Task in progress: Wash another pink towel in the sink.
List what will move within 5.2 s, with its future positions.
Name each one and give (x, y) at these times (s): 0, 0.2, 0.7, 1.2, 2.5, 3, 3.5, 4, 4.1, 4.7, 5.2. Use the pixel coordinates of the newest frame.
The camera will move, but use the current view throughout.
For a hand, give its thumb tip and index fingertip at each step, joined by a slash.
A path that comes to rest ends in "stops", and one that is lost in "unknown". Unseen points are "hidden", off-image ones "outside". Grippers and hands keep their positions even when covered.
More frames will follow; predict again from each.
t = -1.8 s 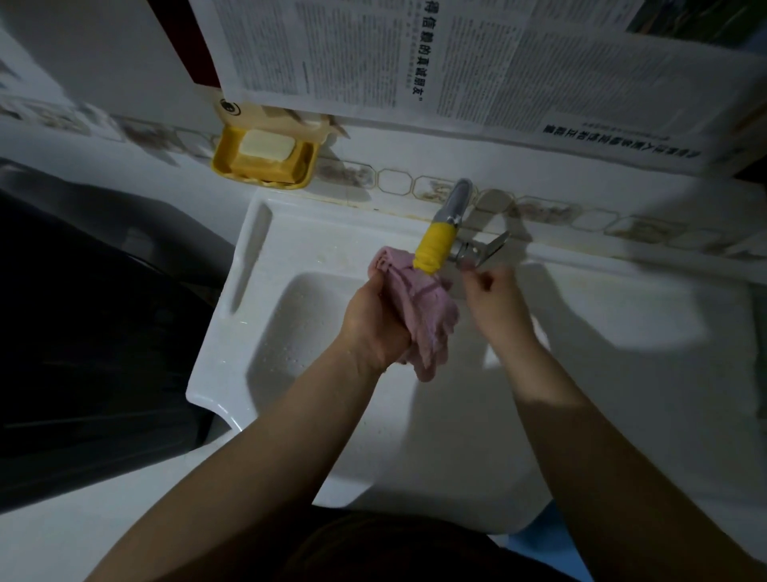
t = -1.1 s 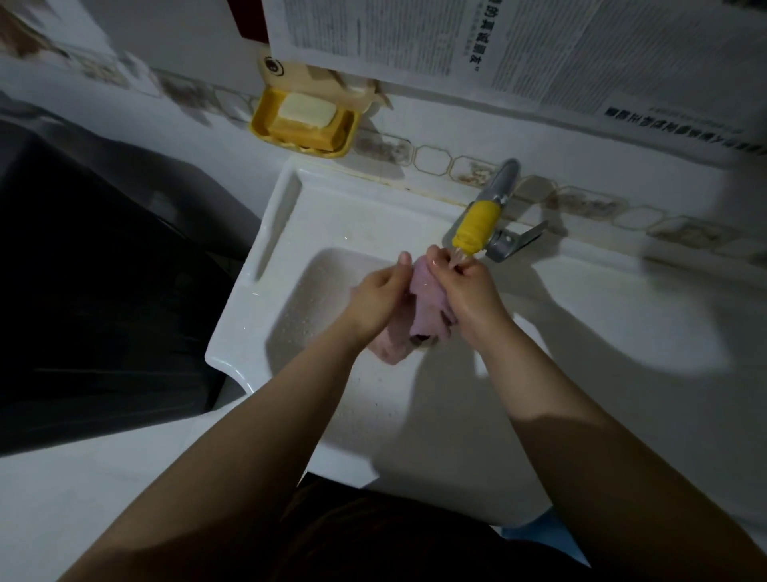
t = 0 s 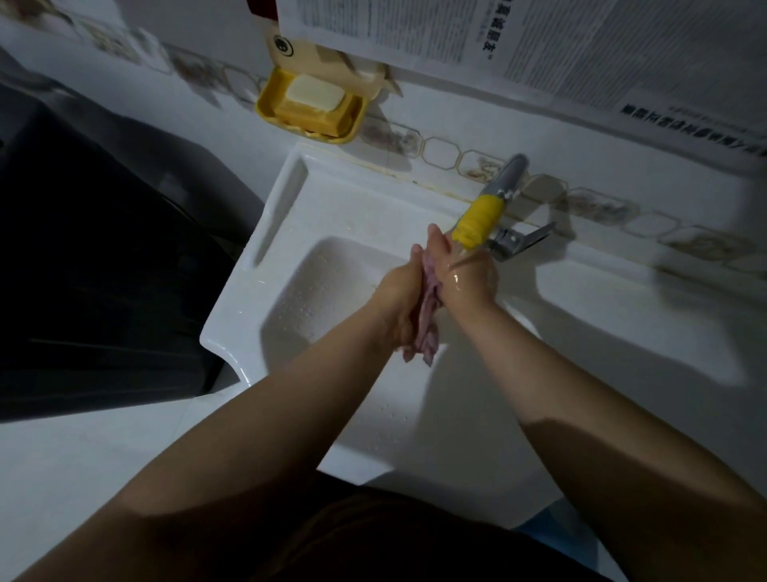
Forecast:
pink towel: (427, 310) (418, 299) (406, 334) (436, 319) (422, 324) (438, 316) (418, 286) (454, 325) (430, 347) (439, 305) (420, 323)
left hand: (421, 242)/(449, 273) (409, 256)/(415, 264) (392, 248)/(407, 269) (426, 247)/(450, 265) (406, 231)/(421, 253) (443, 242)/(462, 260) (397, 265)/(404, 246) (449, 255)/(465, 277) (424, 246)/(440, 263) (417, 262)/(437, 286) (404, 261)/(429, 279)
right hand: (428, 226)/(432, 256) (437, 257)/(440, 280) (395, 259)/(419, 296) (426, 225)/(424, 254) (409, 237)/(421, 273) (438, 201)/(446, 220) (442, 257)/(447, 265) (440, 224)/(446, 262) (427, 236)/(423, 270) (461, 237)/(458, 258) (412, 262)/(432, 301)

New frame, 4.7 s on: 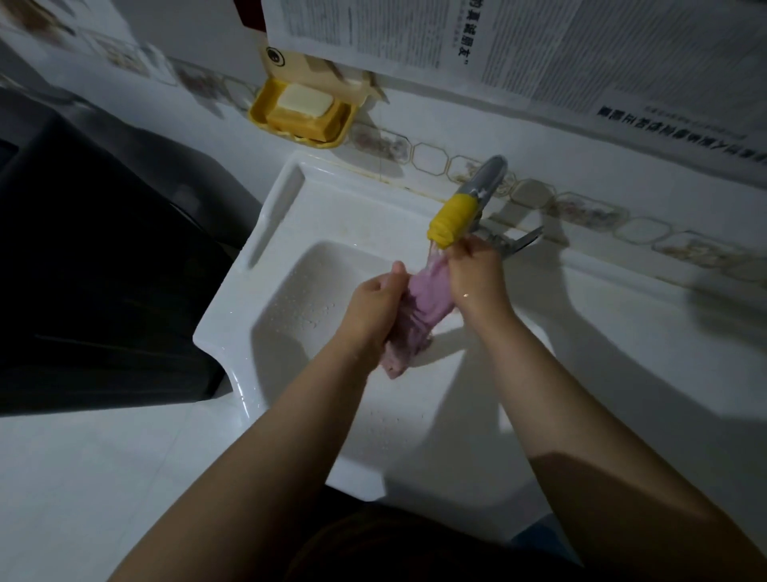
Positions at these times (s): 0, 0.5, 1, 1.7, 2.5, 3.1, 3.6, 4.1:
pink towel: (422, 306) (400, 322) (431, 316) (430, 299) (409, 306) (426, 294) (413, 271) (415, 313)
left hand: (400, 262)/(421, 288) (387, 262)/(411, 280) (429, 257)/(446, 289) (413, 239)/(392, 285) (404, 254)/(414, 261) (415, 222)/(406, 275) (397, 220)/(418, 250) (425, 220)/(420, 255)
right hand: (445, 238)/(439, 259) (392, 261)/(409, 300) (443, 235)/(439, 254) (468, 218)/(458, 236) (400, 289)/(417, 309) (448, 218)/(439, 236) (401, 239)/(404, 270) (389, 281)/(398, 288)

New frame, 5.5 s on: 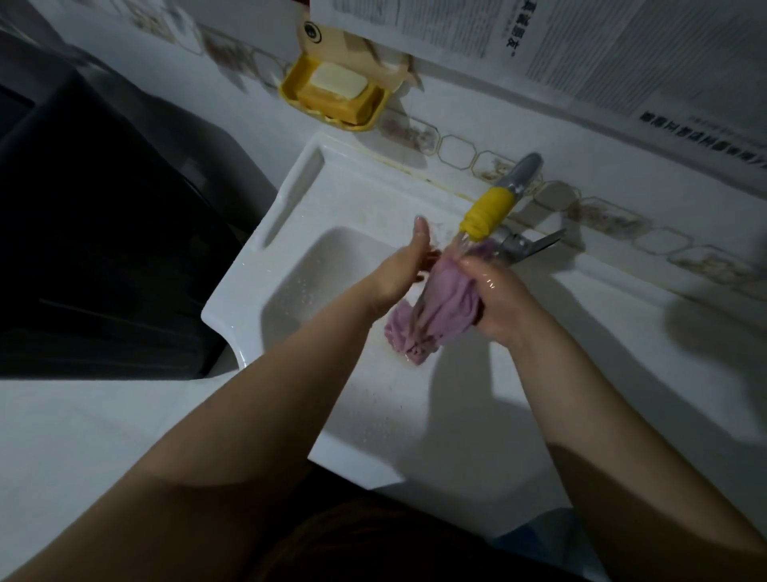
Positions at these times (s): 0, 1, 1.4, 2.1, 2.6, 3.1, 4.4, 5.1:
pink towel: (442, 305) (436, 311) (443, 288) (430, 322) (419, 329) (443, 308) (437, 255) (433, 318)
left hand: (437, 211)/(455, 267) (430, 237)/(437, 267) (428, 231)/(449, 278) (425, 241)/(436, 258) (426, 237)/(430, 252) (403, 308)/(399, 292) (416, 238)/(428, 254) (381, 270)/(434, 289)
right hand: (448, 247)/(436, 254) (444, 265)/(441, 262) (445, 228)/(432, 251) (429, 221)/(428, 252) (421, 233)/(426, 261) (455, 281)/(458, 276) (426, 232)/(428, 267) (439, 299)/(419, 296)

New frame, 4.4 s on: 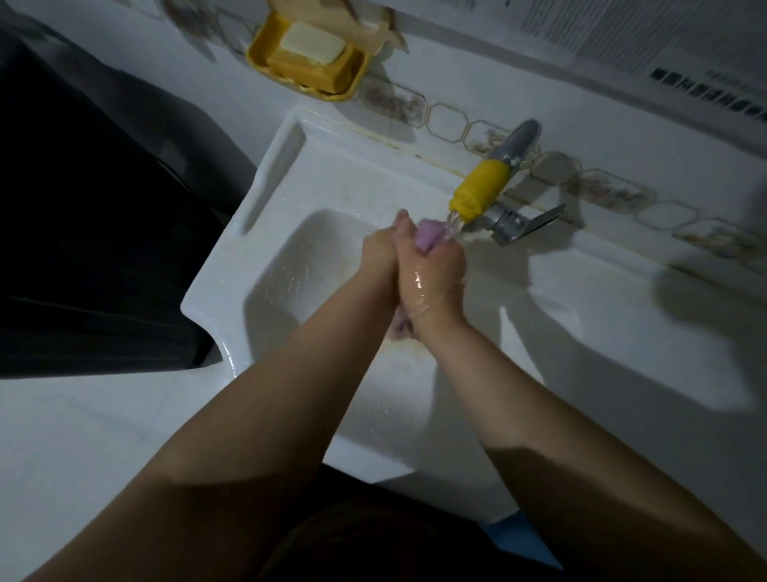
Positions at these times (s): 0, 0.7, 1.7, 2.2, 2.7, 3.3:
pink towel: (428, 238) (424, 305) (408, 269) (419, 341) (410, 259) (406, 298)
left hand: (404, 220)/(419, 237) (369, 255)/(425, 274) (368, 254)/(380, 262) unknown
right hand: (414, 212)/(418, 251) (430, 285)/(409, 282) (427, 267)/(418, 253) (433, 196)/(413, 228) (446, 225)/(432, 234) (395, 247)/(403, 261)

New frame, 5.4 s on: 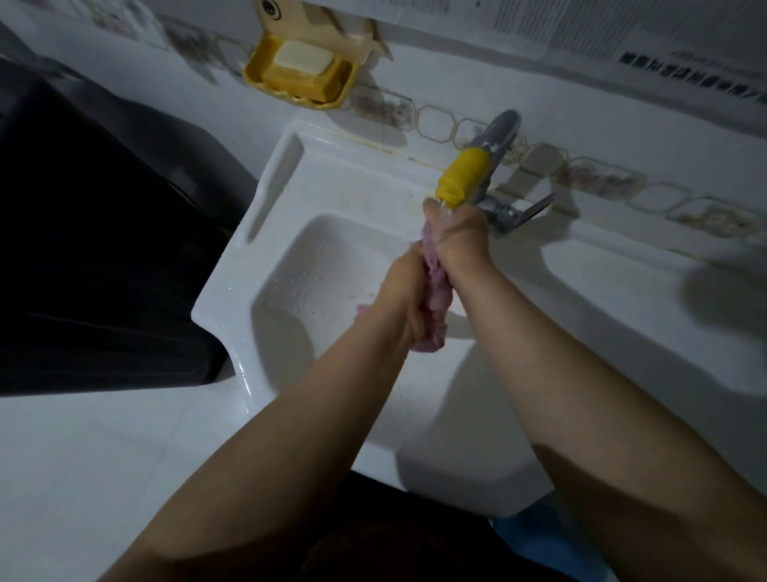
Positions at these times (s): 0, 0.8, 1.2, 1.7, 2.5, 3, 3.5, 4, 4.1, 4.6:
pink towel: (436, 294) (411, 253) (420, 260) (410, 319) (430, 273) (409, 245) (435, 291) (424, 278) (429, 276) (403, 273)
left hand: (420, 240)/(453, 257) (393, 212)/(397, 206) (395, 218)/(408, 240) (397, 239)/(412, 262) (388, 294)/(396, 279) (415, 230)/(429, 254) (436, 244)/(452, 273) (408, 278)/(397, 267) (415, 276)/(418, 284) (396, 230)/(412, 253)
right hand: (426, 203)/(422, 223) (410, 260)/(420, 251) (422, 211)/(416, 238) (395, 221)/(397, 251) (447, 233)/(441, 221) (394, 244)/(410, 277) (445, 227)/(435, 250) (461, 253)/(441, 239) (460, 241)/(438, 226) (406, 219)/(408, 260)

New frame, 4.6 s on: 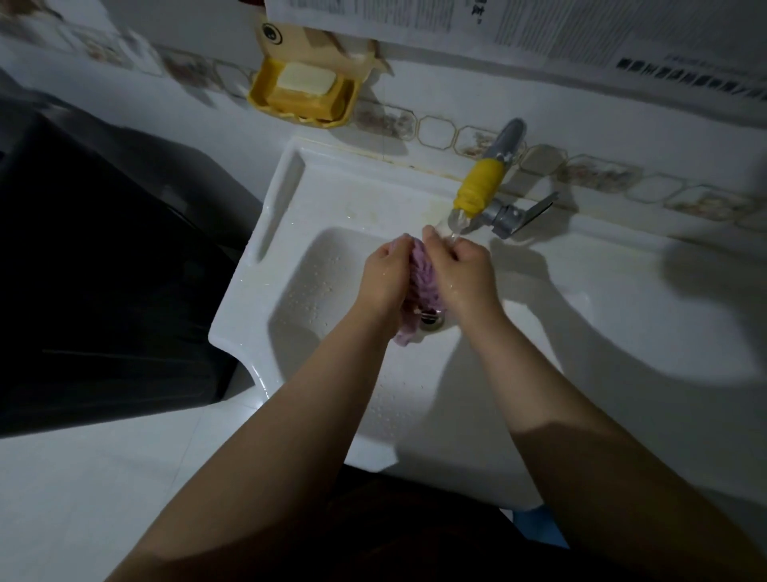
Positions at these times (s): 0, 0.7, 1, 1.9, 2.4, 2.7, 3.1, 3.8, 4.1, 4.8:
pink towel: (421, 281) (439, 315) (433, 296) (495, 308) (468, 310) (424, 300) (417, 264) (438, 256) (427, 264) (440, 251)
left hand: (410, 240)/(426, 260) (397, 239)/(458, 257) (414, 246)/(416, 270) (518, 295)/(559, 246) (476, 273)/(488, 246) (367, 254)/(379, 239) (401, 257)/(428, 271) (438, 252)/(440, 281) (388, 270)/(382, 221) (446, 272)/(451, 270)
right hand: (421, 229)/(426, 268) (460, 260)/(450, 276) (435, 307)/(436, 300) (431, 330)/(446, 327) (442, 339)/(446, 346) (451, 359)/(456, 334) (410, 273)/(425, 232) (439, 195)/(432, 210) (440, 280)/(451, 259) (438, 227)/(448, 239)

